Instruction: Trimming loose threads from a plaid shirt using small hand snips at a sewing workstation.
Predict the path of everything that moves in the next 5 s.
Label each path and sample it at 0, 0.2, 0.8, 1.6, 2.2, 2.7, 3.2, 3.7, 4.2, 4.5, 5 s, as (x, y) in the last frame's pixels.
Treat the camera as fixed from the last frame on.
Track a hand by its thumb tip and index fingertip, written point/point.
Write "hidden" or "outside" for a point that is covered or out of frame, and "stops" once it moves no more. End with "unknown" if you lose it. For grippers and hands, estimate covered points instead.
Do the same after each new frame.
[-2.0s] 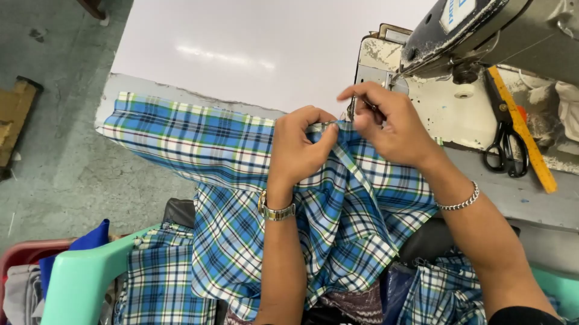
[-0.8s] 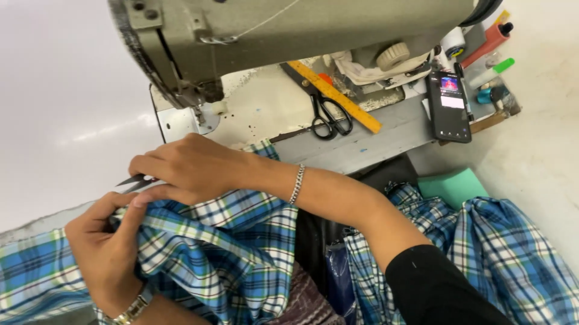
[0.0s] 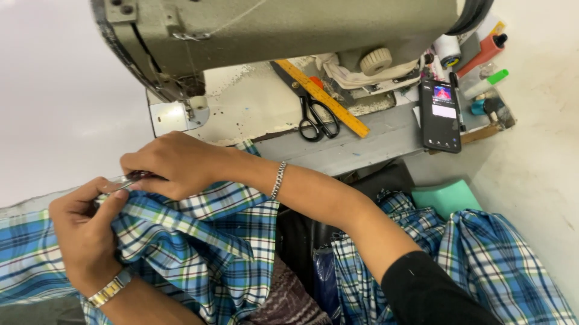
blue plaid shirt: (167, 248) (167, 246) (120, 265) (119, 269) (119, 270) (116, 274) (106, 276) (108, 276) (123, 270) (128, 266) (118, 271)
small red-handled thread snips: (129, 180) (126, 168) (122, 178) (122, 179) (123, 181) (122, 181) (143, 181) (140, 185) (146, 190) (143, 190) (147, 184)
left hand: (124, 190)/(124, 192) (115, 188)/(112, 190) (88, 200)/(88, 196) (85, 201)/(87, 195) (85, 201)/(87, 196) (88, 204)/(89, 199) (46, 228)/(52, 220) (69, 210)/(70, 235) (97, 200)/(89, 208) outside (71, 209)/(68, 229)
right hand: (133, 189)/(140, 181) (121, 187)/(127, 163) (121, 192)/(116, 169) (115, 188)/(115, 172) (117, 190)/(119, 176) (116, 194)/(113, 174) (123, 192)/(144, 193) (121, 195)/(141, 195) (140, 183)/(139, 200) (140, 182)/(133, 200) (142, 176)/(139, 193)

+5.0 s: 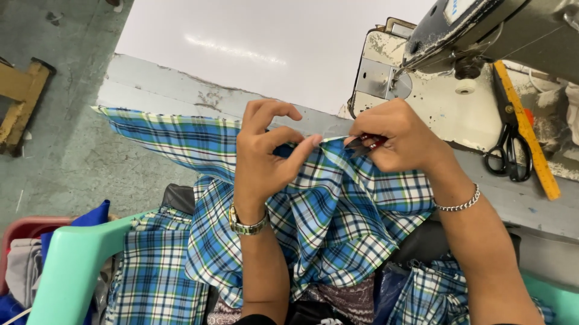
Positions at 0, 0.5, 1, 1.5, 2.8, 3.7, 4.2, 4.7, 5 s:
blue plaid shirt: (312, 203) (311, 204) (310, 204) (308, 205) (355, 198) (322, 203) (314, 207) (311, 207) (308, 208)
small red-handled thread snips: (366, 143) (368, 144) (365, 120) (355, 130) (379, 122) (355, 140) (368, 133) (345, 141) (345, 143)
left hand: (319, 134)/(303, 147) (324, 148)/(326, 140) (344, 137)/(343, 135) (343, 142)/(345, 136) (346, 146)/(344, 144) (322, 144)/(327, 144) (320, 143)/(327, 143) (323, 145)/(333, 141) (325, 150)/(336, 144)
right hand: (362, 132)/(357, 146) (362, 133)/(358, 148) (349, 133)/(350, 115) (343, 136)/(346, 128) (374, 135)/(365, 124) (345, 144)/(354, 145) (347, 148)/(349, 128) (332, 146)/(340, 131) (331, 148)/(337, 134)

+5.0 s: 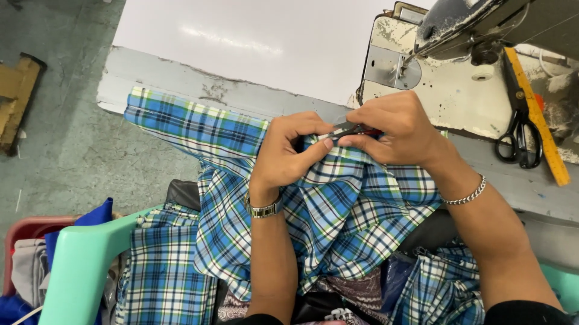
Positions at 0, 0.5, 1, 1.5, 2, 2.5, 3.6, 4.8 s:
blue plaid shirt: (317, 199) (316, 200) (315, 199) (308, 203) (314, 202) (314, 202) (328, 196) (322, 194)
left hand: (334, 139)/(344, 133) (330, 135)/(344, 131) (325, 133)/(338, 124) (330, 132)/(340, 132) (333, 137)/(340, 130) (327, 137)/(338, 128) (280, 139)/(284, 143) (229, 113)/(248, 112)
right hand: (338, 137)/(344, 122) (338, 133)/(346, 121) (340, 128)/(348, 115) (343, 139)/(351, 119) (339, 136)/(347, 124) (344, 136)/(351, 122) (364, 136)/(360, 139) (357, 145)/(387, 139)

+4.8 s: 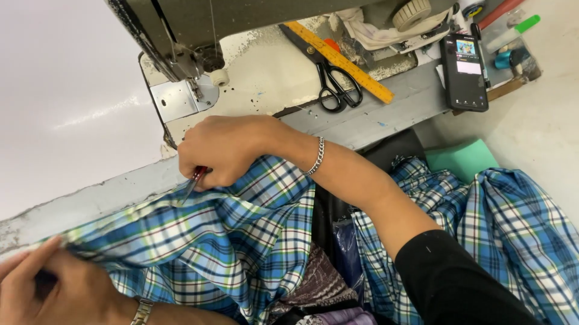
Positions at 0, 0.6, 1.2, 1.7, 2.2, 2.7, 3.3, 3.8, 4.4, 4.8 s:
blue plaid shirt: (199, 253) (185, 249) (187, 258) (152, 294) (149, 292) (160, 287) (156, 289) (158, 290) (193, 271) (192, 268)
small red-handled thread snips: (194, 181) (210, 160) (217, 146) (100, 181) (125, 177) (123, 185) (125, 185) (125, 182) (169, 184) (200, 171)
left hand: (38, 253)/(60, 238) (86, 201)/(73, 179) (149, 204)/(148, 204) (116, 202)/(123, 210) (98, 202)/(115, 215) (107, 211)/(120, 209) (106, 210)/(121, 205) (109, 211)/(121, 214) (141, 204)/(149, 195) (128, 198)/(135, 190)
right hand: (203, 186)/(218, 168) (211, 175)/(230, 150) (219, 162)/(232, 163) (89, 201)/(113, 190) (115, 208)/(126, 183) (117, 208)/(142, 187) (118, 202)/(138, 190) (116, 197)/(135, 188) (179, 186)/(174, 185) (187, 179)/(206, 179)

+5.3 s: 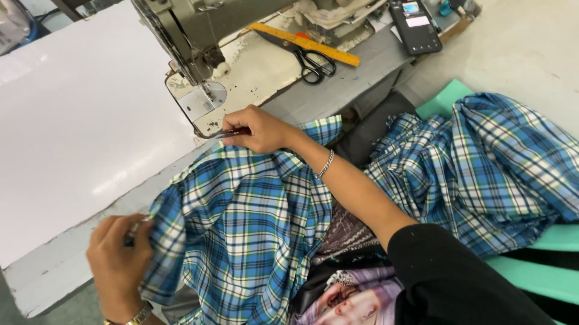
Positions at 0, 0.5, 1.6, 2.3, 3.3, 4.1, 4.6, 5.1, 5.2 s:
blue plaid shirt: (240, 212) (228, 223) (216, 221) (214, 231) (229, 233) (231, 233) stops
small red-handled thread snips: (232, 133) (233, 137) (210, 126) (195, 156) (195, 160) (194, 163) stops
left hand: (148, 220)/(146, 219) (134, 197)/(135, 188) (193, 176)/(189, 175) (183, 175)/(188, 169) (188, 171)/(192, 165) (191, 169)/(196, 169) (192, 170)/(196, 172) (197, 170)/(198, 178) (198, 169)/(199, 177)
right hand: (221, 143)/(238, 141) (221, 153)/(236, 149) (200, 146)/(197, 127) (189, 163)/(194, 154) (193, 165)/(187, 156) (193, 166)/(190, 158) (195, 168)/(192, 160) (195, 172)/(194, 164) (196, 172)/(195, 164)

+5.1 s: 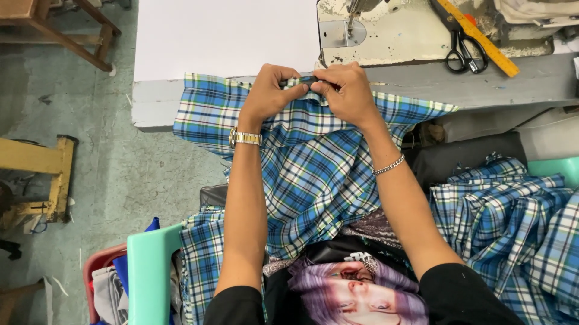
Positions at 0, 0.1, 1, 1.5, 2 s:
small red-handled thread snips: (310, 80) (310, 81) (311, 81) (313, 81) (338, 54)
left hand: (308, 86)/(304, 93) (311, 85)/(307, 92) (311, 90)/(307, 96) (313, 92)/(307, 98) (317, 88)/(316, 96)
right hand: (309, 85)/(310, 78) (310, 85)/(311, 79) (308, 84)/(310, 78) (309, 83)/(311, 81) (339, 60)/(330, 70)

